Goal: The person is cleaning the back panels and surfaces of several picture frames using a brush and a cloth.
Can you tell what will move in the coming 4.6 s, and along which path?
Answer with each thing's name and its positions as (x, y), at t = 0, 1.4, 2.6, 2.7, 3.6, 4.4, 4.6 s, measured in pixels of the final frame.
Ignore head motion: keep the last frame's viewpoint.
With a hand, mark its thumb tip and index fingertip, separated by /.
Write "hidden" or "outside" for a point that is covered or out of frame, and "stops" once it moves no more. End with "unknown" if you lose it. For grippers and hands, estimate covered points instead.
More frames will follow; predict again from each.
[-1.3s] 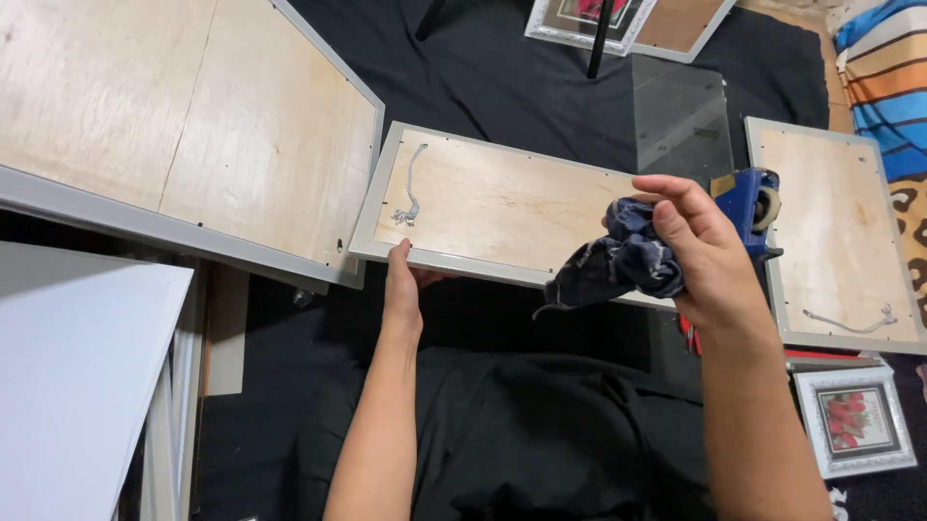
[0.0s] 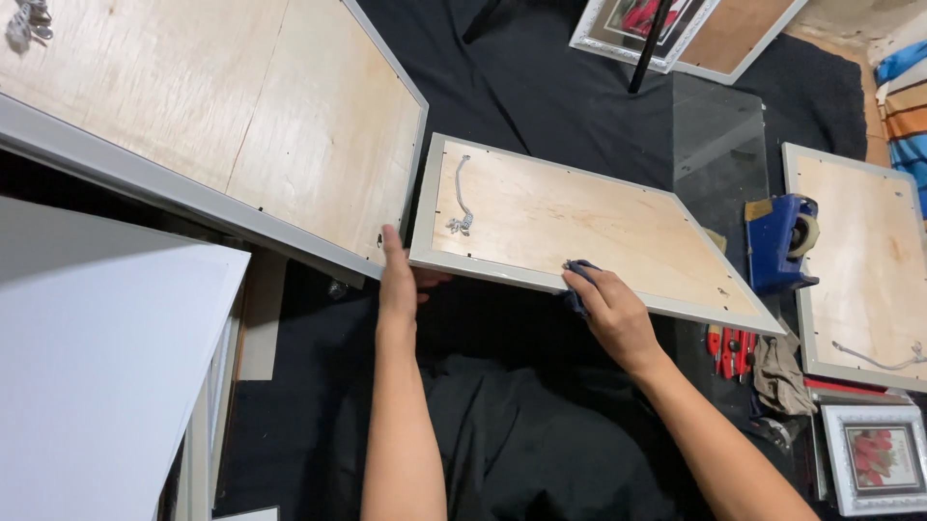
gray picture frame with plywood back: (572, 229) (567, 226) (578, 244) (577, 243) (615, 252) (604, 227) (597, 224)
dark blue cloth: (578, 282) (499, 260) (720, 382) (735, 400) (716, 356) (562, 331) (708, 319)
left hand: (385, 224)/(438, 252) (404, 237)/(408, 230) (624, 306)/(577, 283) (622, 303)/(573, 277) (516, 254)/(508, 245) (503, 284)/(501, 276) (493, 276)/(494, 269)
right hand: (582, 285)/(564, 267) (492, 268)/(487, 250) (734, 378)/(719, 361) (737, 392)/(734, 375) (714, 351)/(688, 337) (558, 346)/(543, 326) (705, 329)/(698, 315)

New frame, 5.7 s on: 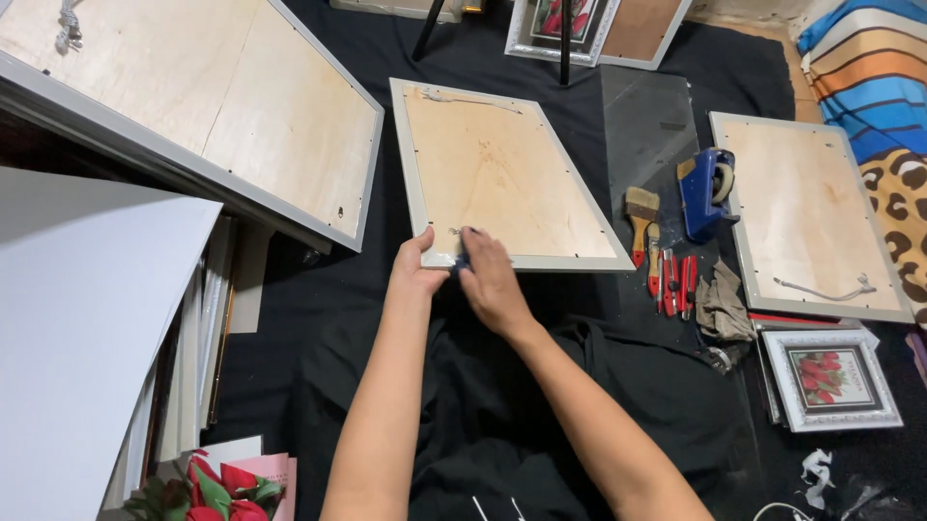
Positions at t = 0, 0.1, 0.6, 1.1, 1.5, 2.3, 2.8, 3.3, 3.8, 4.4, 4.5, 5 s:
gray picture frame with plywood back: (490, 179) (493, 179) (502, 180) (497, 180) (492, 176) (495, 253) (531, 214) (543, 206) (545, 205) (544, 204) (539, 203) (539, 212)
dark blue cloth: (463, 253) (444, 239) (584, 239) (533, 240) (610, 249) (614, 278) (593, 268) (581, 263) (467, 252) (429, 269) (433, 267) (710, 208)
left hand: (431, 224)/(435, 225) (428, 225)/(434, 227) (421, 230)/(430, 230) (411, 228)/(421, 231) (350, 235)/(387, 224) (463, 337)/(469, 327) (416, 237)/(415, 244) (428, 252)/(419, 248) (425, 239)/(414, 235) (414, 241)/(400, 236) stops
right hand: (463, 271)/(462, 228) (445, 271)/(433, 232) (578, 250)/(572, 229) (536, 253)/(518, 238) (612, 258)/(599, 237) (641, 248)/(589, 255) (596, 230)/(589, 232) (596, 215)/(588, 231) (463, 251)/(461, 238) (434, 265)/(415, 252) (441, 264)/(425, 251) (710, 215)/(715, 192)

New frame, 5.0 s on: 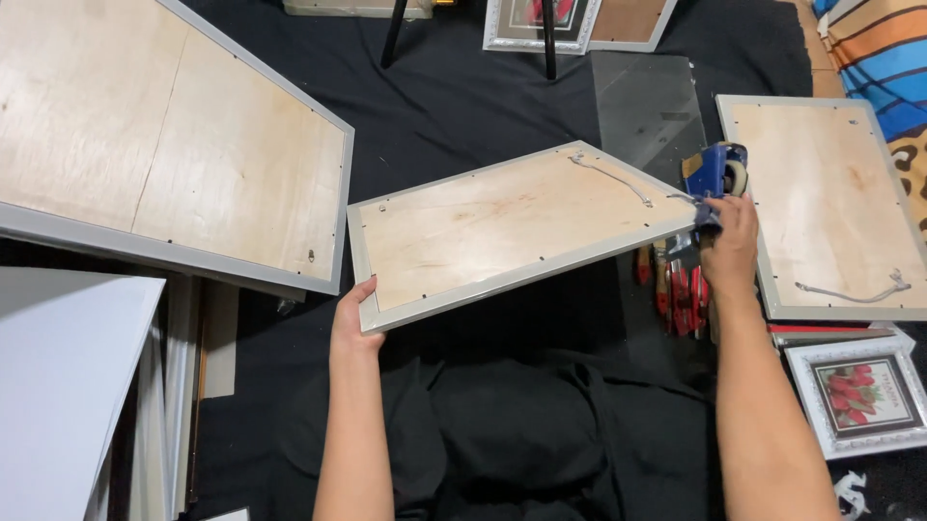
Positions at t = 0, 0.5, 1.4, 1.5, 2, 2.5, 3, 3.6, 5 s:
gray picture frame with plywood back: (514, 227) (511, 231) (513, 225) (511, 224) (510, 223) (508, 221) (512, 226) (536, 214) (498, 226)
dark blue cloth: (702, 217) (671, 221) (502, 283) (572, 258) (592, 241) (363, 306) (645, 222) (709, 266) (600, 321)
left hand: (371, 280)/(365, 273) (373, 284)/(365, 276) (372, 280)/(359, 269) (373, 281)/(360, 271) (374, 282)/(361, 272) (375, 279)/(363, 271) (374, 285)/(359, 274) (364, 221)/(381, 221) (442, 272)/(436, 244)
right hand: (704, 225)/(707, 200) (674, 235)/(669, 213) (518, 287)/(494, 268) (589, 260)/(567, 241) (599, 255)/(588, 236) (367, 329)/(347, 313) (658, 222)/(643, 206) (716, 273)/(708, 249) (608, 274)/(593, 280)

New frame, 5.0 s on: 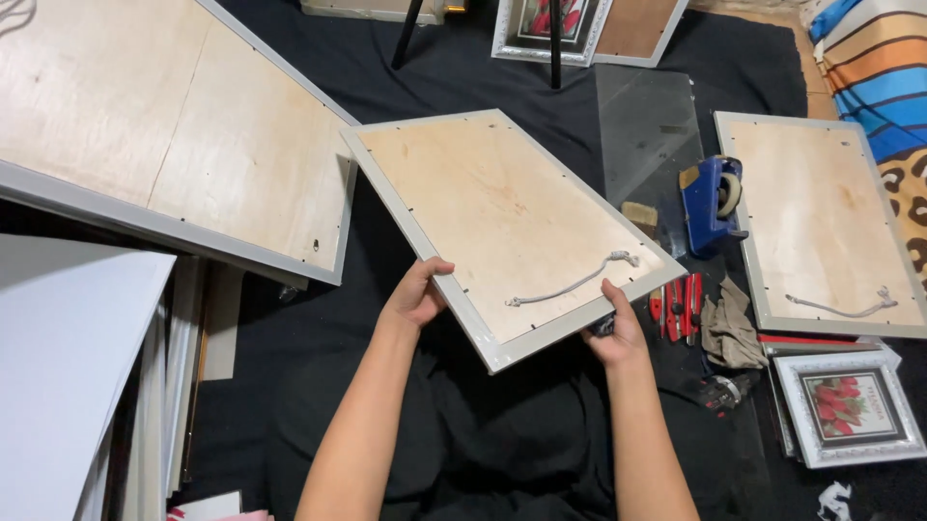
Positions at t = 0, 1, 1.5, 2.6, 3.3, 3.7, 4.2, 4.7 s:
gray picture frame with plywood back: (507, 229) (501, 208) (496, 207) (489, 204) (494, 204) (484, 207) (471, 225) (444, 257)
dark blue cloth: (603, 324) (525, 278) (513, 292) (626, 255) (445, 289) (600, 271) (562, 322) (591, 308)
left hand: (451, 271)/(445, 244) (432, 268)/(432, 256) (421, 266)/(422, 255) (418, 263)/(419, 254) (422, 269)/(417, 256) (406, 275)/(405, 264) (475, 312)/(480, 305) (462, 342)/(442, 327)
right hand: (611, 279)/(596, 285) (522, 284)/(524, 263) (523, 296)/(504, 278) (631, 261)/(620, 245) (454, 295)/(434, 282) (605, 276)/(597, 266) (573, 318)/(556, 313) (605, 291)/(594, 286)

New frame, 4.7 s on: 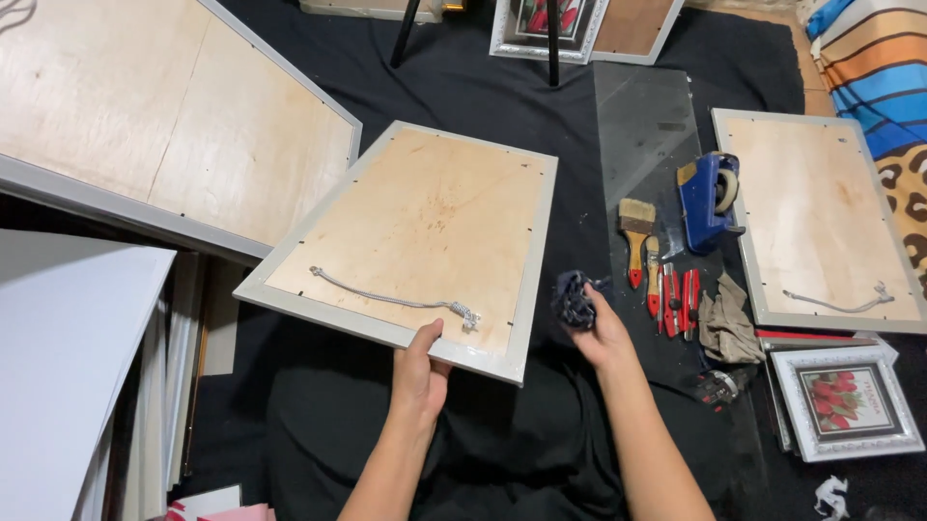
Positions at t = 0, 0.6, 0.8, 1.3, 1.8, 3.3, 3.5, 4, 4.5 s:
gray picture frame with plywood back: (427, 243) (506, 237) (519, 226) (507, 218) (510, 222) (487, 222) stops
dark blue cloth: (574, 300) (587, 291) (579, 283) (556, 278) (446, 273) (610, 244) (528, 258) (441, 280) (623, 224)
left hand: (440, 324)/(425, 311) (411, 292)/(416, 284) (408, 269)/(413, 264) (394, 268)/(404, 263) (400, 272)/(414, 270) (399, 278)/(398, 266) (403, 274)/(401, 260) stops
right hand: (587, 283)/(578, 279) (593, 250)/(595, 247) (589, 242)/(596, 247) (575, 229)/(582, 240) (450, 294)/(443, 271) (613, 275)/(612, 247) (536, 297)/(528, 261) (462, 304)/(436, 285) (628, 248)/(626, 223)

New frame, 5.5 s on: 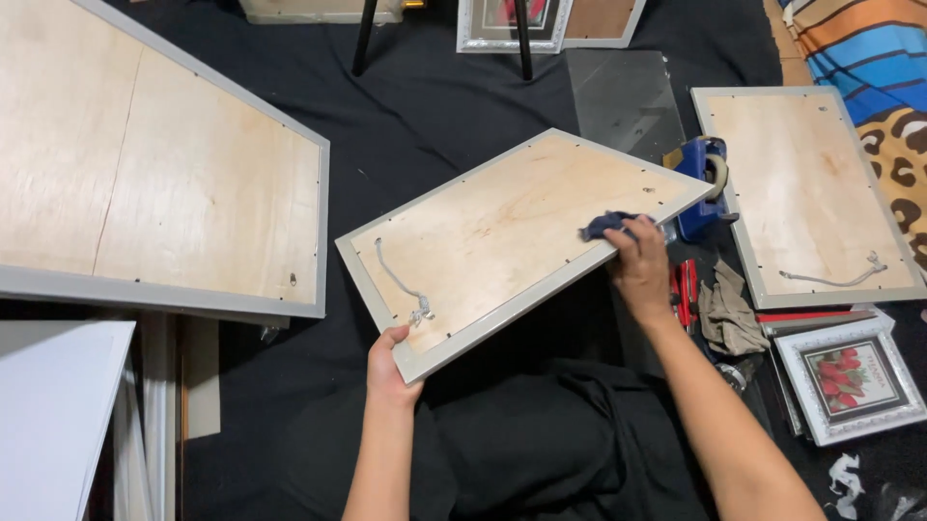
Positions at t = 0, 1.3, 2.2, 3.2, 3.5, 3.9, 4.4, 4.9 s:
gray picture frame with plywood back: (510, 243) (514, 238) (508, 249) (478, 267) (466, 258) (470, 251) (456, 239) (461, 235)
dark blue cloth: (608, 226) (435, 352) (658, 208) (498, 320) (501, 333) (459, 224) (563, 182) (341, 156)
left hand: (406, 324)/(412, 318) (399, 321)/(406, 322) (400, 329)/(402, 319) (381, 314)/(388, 300) (384, 307)/(357, 273) (383, 303)/(358, 278) (371, 289)/(365, 269) (374, 291)/(363, 273)
right hand: (618, 248)/(606, 228) (417, 399)/(394, 368) (674, 242)/(665, 208) (521, 361)/(499, 331) (535, 344)/(504, 314) (461, 246)/(464, 223) (555, 180)/(569, 174) (364, 179)/(352, 160)

